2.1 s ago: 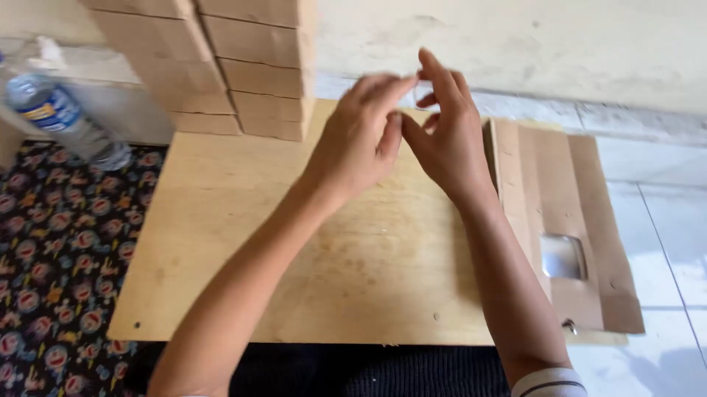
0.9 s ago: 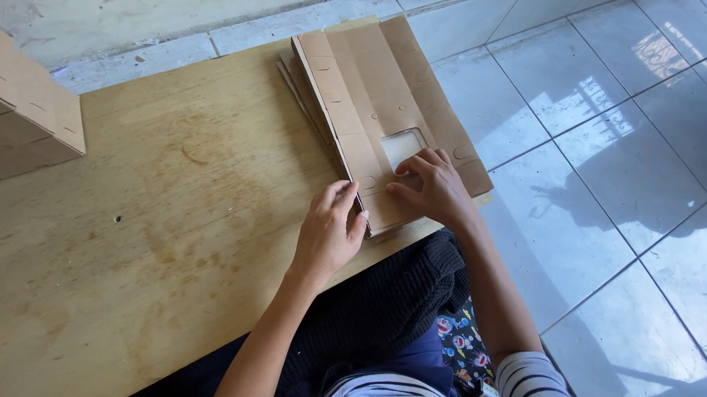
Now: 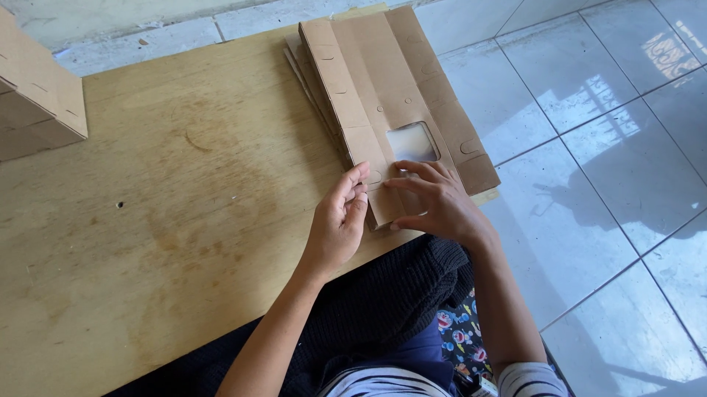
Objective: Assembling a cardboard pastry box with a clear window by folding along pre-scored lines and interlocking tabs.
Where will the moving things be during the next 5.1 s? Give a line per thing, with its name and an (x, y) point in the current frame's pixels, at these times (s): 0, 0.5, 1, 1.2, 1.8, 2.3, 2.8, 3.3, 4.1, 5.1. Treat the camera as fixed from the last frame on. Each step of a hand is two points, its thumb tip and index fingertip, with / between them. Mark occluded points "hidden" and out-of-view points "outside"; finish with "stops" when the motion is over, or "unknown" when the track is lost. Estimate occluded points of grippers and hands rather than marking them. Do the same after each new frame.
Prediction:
brown cardboard pastry box blank with clear window: (395, 112) (393, 90) (311, 124) (280, 147) (228, 172) (220, 175) (211, 174) (214, 175) (208, 177) (225, 175)
left hand: (362, 197)/(366, 165) (353, 184)/(349, 152) (270, 174)/(264, 145) (199, 194)/(218, 170) (194, 238)/(165, 211) (263, 281)/(269, 249) (238, 248)/(249, 242) (264, 266)/(267, 242) (281, 275)/(251, 247) (240, 257)/(230, 241)
right hand: (392, 230)/(385, 183) (454, 163)/(447, 162) (332, 228)/(314, 215) (277, 263)/(264, 251) (293, 252)/(275, 240) (284, 253)/(276, 244) (279, 224)/(278, 225) (284, 227)/(279, 213) (301, 242)/(301, 227) (301, 241)/(294, 232)

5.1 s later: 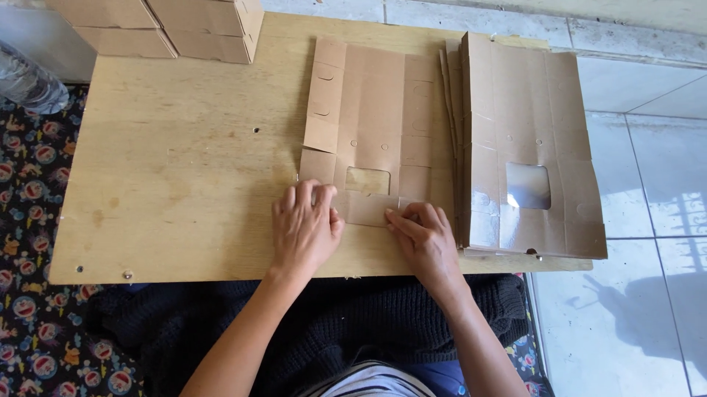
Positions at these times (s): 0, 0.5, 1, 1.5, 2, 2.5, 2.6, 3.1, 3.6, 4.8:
brown cardboard pastry box blank with clear window: (369, 139) (371, 138) (351, 177) (341, 176) (341, 180) (343, 158) (341, 154) (353, 150) (346, 163) (352, 168)
left hand: (330, 216)/(330, 198) (335, 225)/(350, 201) (295, 204)/(333, 197) (291, 212)/(311, 212) (289, 231)/(304, 216) (297, 198)/(304, 201) (298, 198)/(306, 197) (314, 202)/(332, 193) (314, 182)/(333, 184) (325, 236)/(338, 209)
right hand: (391, 226)/(388, 215) (382, 227)/(386, 217) (390, 250)/(394, 261) (403, 248)/(422, 191) (394, 223)/(388, 207) (379, 195)/(387, 196) (382, 201)/(398, 179) (378, 194)/(376, 186) (378, 207)/(372, 201) (361, 226)/(359, 227)

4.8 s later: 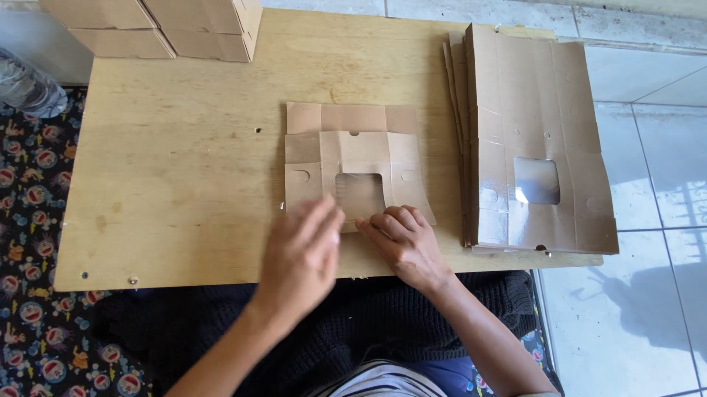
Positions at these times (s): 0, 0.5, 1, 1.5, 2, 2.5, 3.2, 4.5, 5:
brown cardboard pastry box blank with clear window: (357, 168) (358, 163) (356, 160) (380, 149) (371, 154) (380, 151) (364, 158) (403, 157) (372, 179)
left hand: (331, 239)/(344, 211) (350, 226)/(353, 223) (352, 216)/(352, 219) (348, 205)/(350, 206) (341, 196)/(346, 201) (366, 204)/(375, 200) (359, 209)/(370, 205) (298, 183)/(238, 151) (339, 240)/(351, 221)
right hand: (368, 227)/(365, 228) (367, 219)/(369, 226) (384, 211)/(382, 219) (406, 204)/(398, 204) (410, 201)/(408, 206) (404, 204)/(398, 209) (404, 214)/(403, 219) (440, 196)/(431, 205) (394, 234)/(385, 233)

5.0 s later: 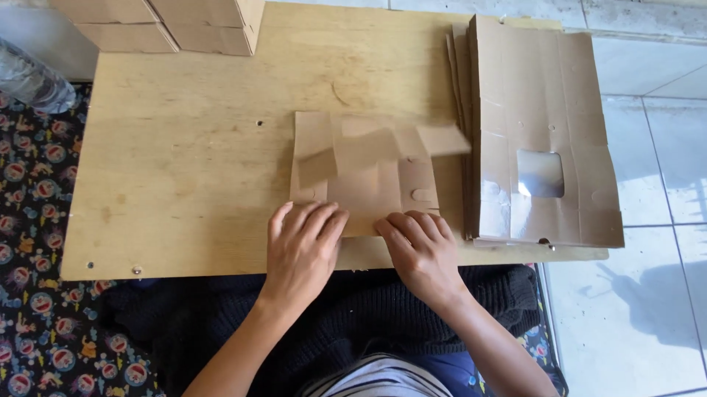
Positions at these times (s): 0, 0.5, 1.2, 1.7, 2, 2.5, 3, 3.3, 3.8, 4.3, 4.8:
brown cardboard pastry box blank with clear window: (367, 171) (361, 187) (343, 142) (333, 137) (328, 135) (336, 135) (342, 134) (341, 134) (344, 138) (350, 123) (343, 152)
left hand: (335, 233)/(347, 214) (354, 246)/(350, 214) (239, 171)/(295, 194) (296, 185)/(254, 146) (294, 182)/(252, 130) (337, 214)/(333, 194) (347, 220)/(344, 198) (334, 219)/(334, 196) (345, 218)/(336, 200) (345, 222)/(338, 188) (347, 253)/(338, 246)
right hand: (388, 226)/(380, 226) (398, 239)/(391, 242) (407, 148)/(417, 129) (374, 131)/(375, 75) (349, 205)/(337, 201) (361, 213)/(344, 203) (361, 216)/(343, 198) (379, 213)/(361, 199) (392, 161)/(389, 137) (364, 101)/(359, 72) (369, 231)/(369, 237)

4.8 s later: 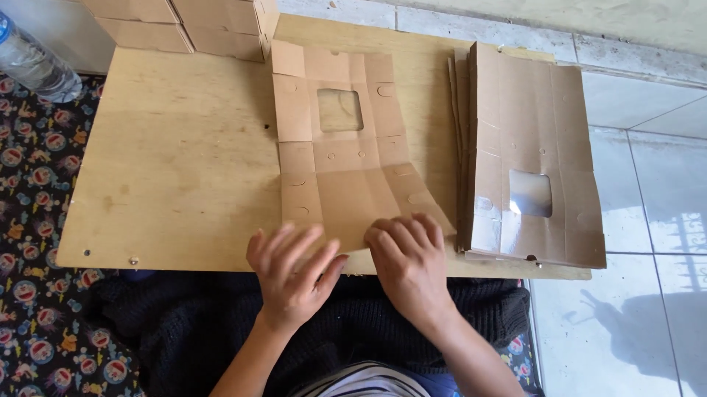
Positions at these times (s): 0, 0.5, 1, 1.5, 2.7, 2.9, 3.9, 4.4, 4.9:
brown cardboard pastry box blank with clear window: (348, 157) (348, 149) (349, 142) (350, 141) (358, 141) (358, 140) (363, 134) (356, 141) (357, 141)
left hand: (344, 254)/(338, 245) (329, 251)/(335, 239) (347, 242)/(352, 222) (356, 251)/(350, 220) (356, 250)/(354, 222) (352, 249)/(354, 223) (317, 247)/(299, 216) (296, 246)/(286, 232) (357, 260)/(348, 224)
right hand: (368, 233)/(367, 239) (369, 243)/(362, 237) (368, 212)/(365, 194) (360, 235)/(353, 224) (358, 242)/(355, 228) (370, 237)/(369, 224) (396, 217)/(394, 209) (396, 246)/(383, 230) (381, 248)/(370, 229)

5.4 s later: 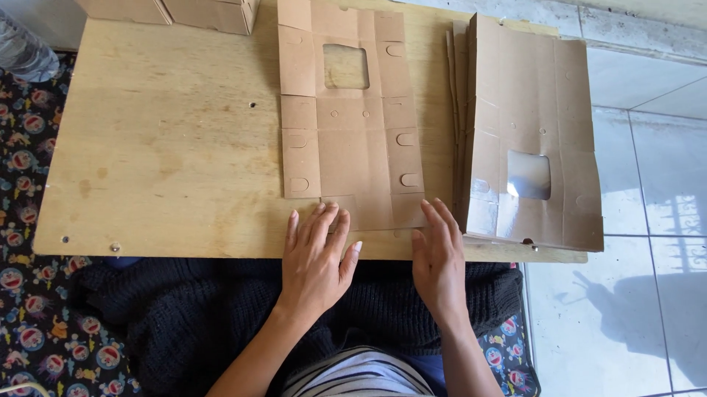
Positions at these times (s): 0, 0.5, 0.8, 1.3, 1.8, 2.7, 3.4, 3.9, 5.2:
left hand: (360, 244)/(348, 214) (345, 231)/(348, 213) (344, 235)/(361, 211) (366, 224)/(366, 215) (368, 220)/(363, 216) (362, 224)/(368, 196) (359, 225)/(368, 196) (361, 226)/(370, 195) (283, 144)/(276, 120)
right hand: (417, 234)/(424, 202) (394, 231)/(408, 191) (386, 229)/(387, 194) (414, 190)/(434, 155) (389, 184)/(374, 155) (395, 160)/(379, 127) (382, 155)/(374, 128) (371, 174)/(368, 143) (340, 202)/(362, 161)

